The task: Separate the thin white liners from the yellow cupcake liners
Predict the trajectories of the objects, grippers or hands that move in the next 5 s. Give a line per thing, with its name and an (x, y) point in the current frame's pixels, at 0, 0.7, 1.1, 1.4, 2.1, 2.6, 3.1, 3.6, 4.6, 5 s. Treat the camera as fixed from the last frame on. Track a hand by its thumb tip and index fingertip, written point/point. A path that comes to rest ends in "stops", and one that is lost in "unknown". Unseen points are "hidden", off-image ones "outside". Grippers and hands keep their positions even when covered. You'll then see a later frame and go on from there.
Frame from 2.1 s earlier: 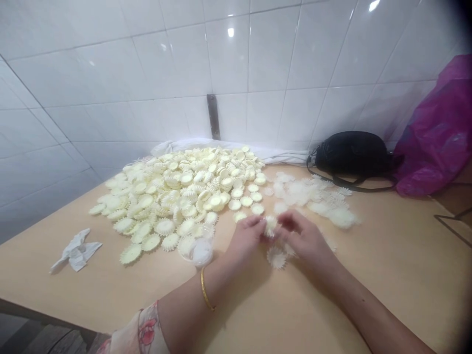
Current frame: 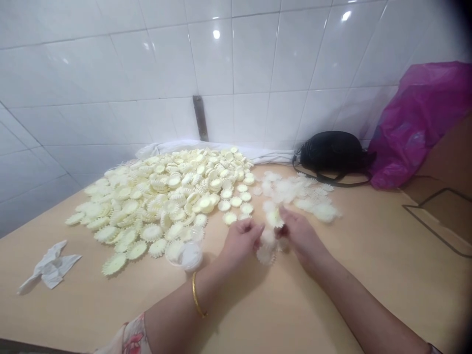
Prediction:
small stack of yellow cupcake liners: (274, 218) (252, 218) (259, 224) (258, 224) (264, 233) (258, 230) (260, 229) (260, 226) (266, 223) (265, 223)
left hand: (268, 225)/(260, 239) (251, 214)/(245, 221) (260, 223)/(251, 225) (265, 228)/(259, 230) (264, 219)/(259, 237) (255, 215)/(258, 235) (262, 221)/(261, 238) (270, 229)/(262, 238) (278, 237)/(266, 236) (274, 228)/(266, 235)
right hand: (279, 205)/(278, 224) (269, 232)/(267, 238) (292, 210)/(292, 208) (278, 213)/(277, 220) (265, 218)/(258, 235) (261, 230)/(261, 234) (262, 229)/(265, 239) (263, 224)/(269, 236) (267, 217)/(271, 227) (268, 214)/(275, 233)

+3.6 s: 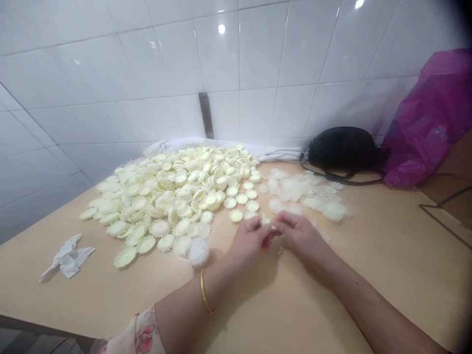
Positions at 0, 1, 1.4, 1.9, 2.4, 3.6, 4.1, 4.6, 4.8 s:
small stack of yellow cupcake liners: (267, 223) (273, 220) (272, 220) (269, 223) (274, 227) (273, 225) (276, 227) (268, 223) (269, 227)
left hand: (277, 226)/(269, 235) (285, 235)/(273, 233) (281, 226)/(272, 232) (276, 232)/(265, 225) (279, 232)/(274, 224) (276, 226)/(266, 224) (278, 233)/(275, 227) (275, 227)/(265, 226) (269, 224)/(264, 224)
right hand: (270, 222)/(276, 233) (274, 214)/(277, 224) (275, 211)/(281, 230) (270, 219)/(276, 231) (271, 219)/(287, 230) (274, 217)/(278, 222) (272, 218)/(290, 227) (269, 226)/(273, 230) (270, 223)/(274, 232)

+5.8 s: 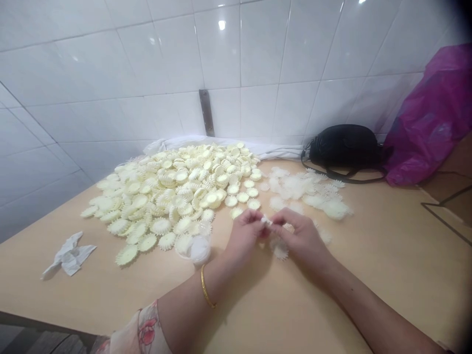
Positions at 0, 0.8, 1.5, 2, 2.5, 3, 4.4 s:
small stack of yellow cupcake liners: (266, 222) (276, 213) (271, 222) (269, 220) (268, 219) (275, 223) (263, 218)
left hand: (270, 228)/(263, 221) (272, 221)/(265, 222) (270, 215)/(270, 222) (270, 221)/(259, 218) (279, 223)/(273, 226) (281, 229)/(275, 231) (270, 219)/(265, 232)
right hand: (270, 225)/(271, 229) (285, 203)/(293, 214) (278, 218)/(273, 221) (274, 219)/(275, 217) (277, 217)/(274, 224) (281, 210)/(288, 224) (273, 216)/(266, 215)

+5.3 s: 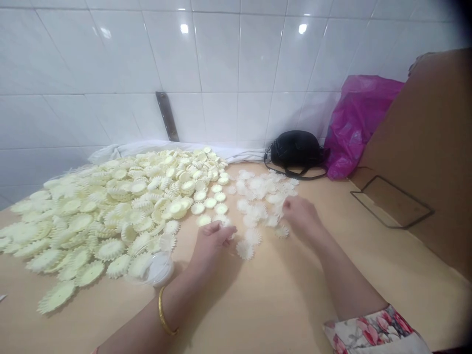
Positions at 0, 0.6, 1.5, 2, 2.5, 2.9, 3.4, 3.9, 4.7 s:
small stack of yellow cupcake liners: (225, 226) (236, 238) (234, 243) (236, 240) (230, 229) (229, 231) hidden hidden (234, 223)
thin white liner: hidden (250, 223) (250, 235) hidden hidden hidden hidden hidden hidden
left hand: (236, 228)/(231, 237) (244, 231)/(242, 227) (243, 235)/(237, 237) (246, 229)/(237, 237) (235, 234)/(227, 220) (235, 227)/(224, 221) (185, 239)/(190, 231) unknown
right hand: (288, 211)/(284, 214) (257, 222)/(260, 224) (252, 229)/(260, 237) unknown

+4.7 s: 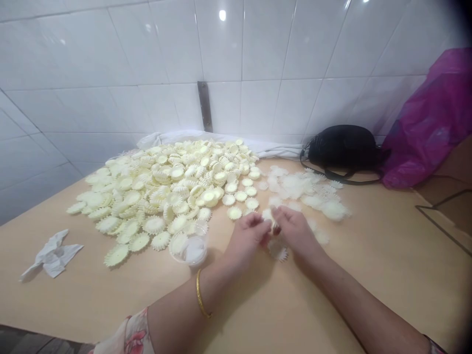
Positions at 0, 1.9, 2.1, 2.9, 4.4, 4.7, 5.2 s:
small stack of yellow cupcake liners: (269, 218) hidden (257, 221) (268, 223) (263, 218) (267, 224) (268, 218)
right hand: (270, 207)/(276, 224) (212, 237)/(208, 244) (267, 228)/(257, 213) (271, 214)/(275, 231) (278, 215)/(274, 218) (270, 219)/(273, 223) (275, 212)/(275, 221)

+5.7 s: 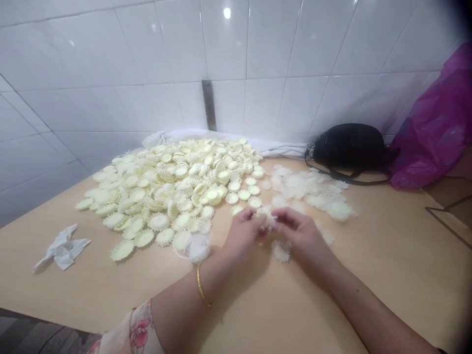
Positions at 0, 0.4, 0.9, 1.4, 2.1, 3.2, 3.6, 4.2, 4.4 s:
small stack of yellow cupcake liners: (266, 217) (273, 222) (267, 220) (269, 220) (270, 219) (272, 223) (270, 227) (273, 225) (273, 223)
left hand: (272, 218)/(263, 220) (278, 222)/(267, 224) (269, 219)/(261, 223) (272, 219)/(262, 223) (274, 220)/(265, 225) (277, 218)/(271, 229) (274, 213)/(271, 233) (276, 221)/(270, 227) (274, 220)/(268, 224)
right hand: (270, 221)/(270, 219) (277, 214)/(281, 222) (297, 202)/(300, 208) (319, 206)/(322, 207) (325, 211)/(321, 206) (280, 212)/(276, 222) (273, 218)/(266, 218) (275, 219)/(275, 221) (275, 222)/(276, 213)

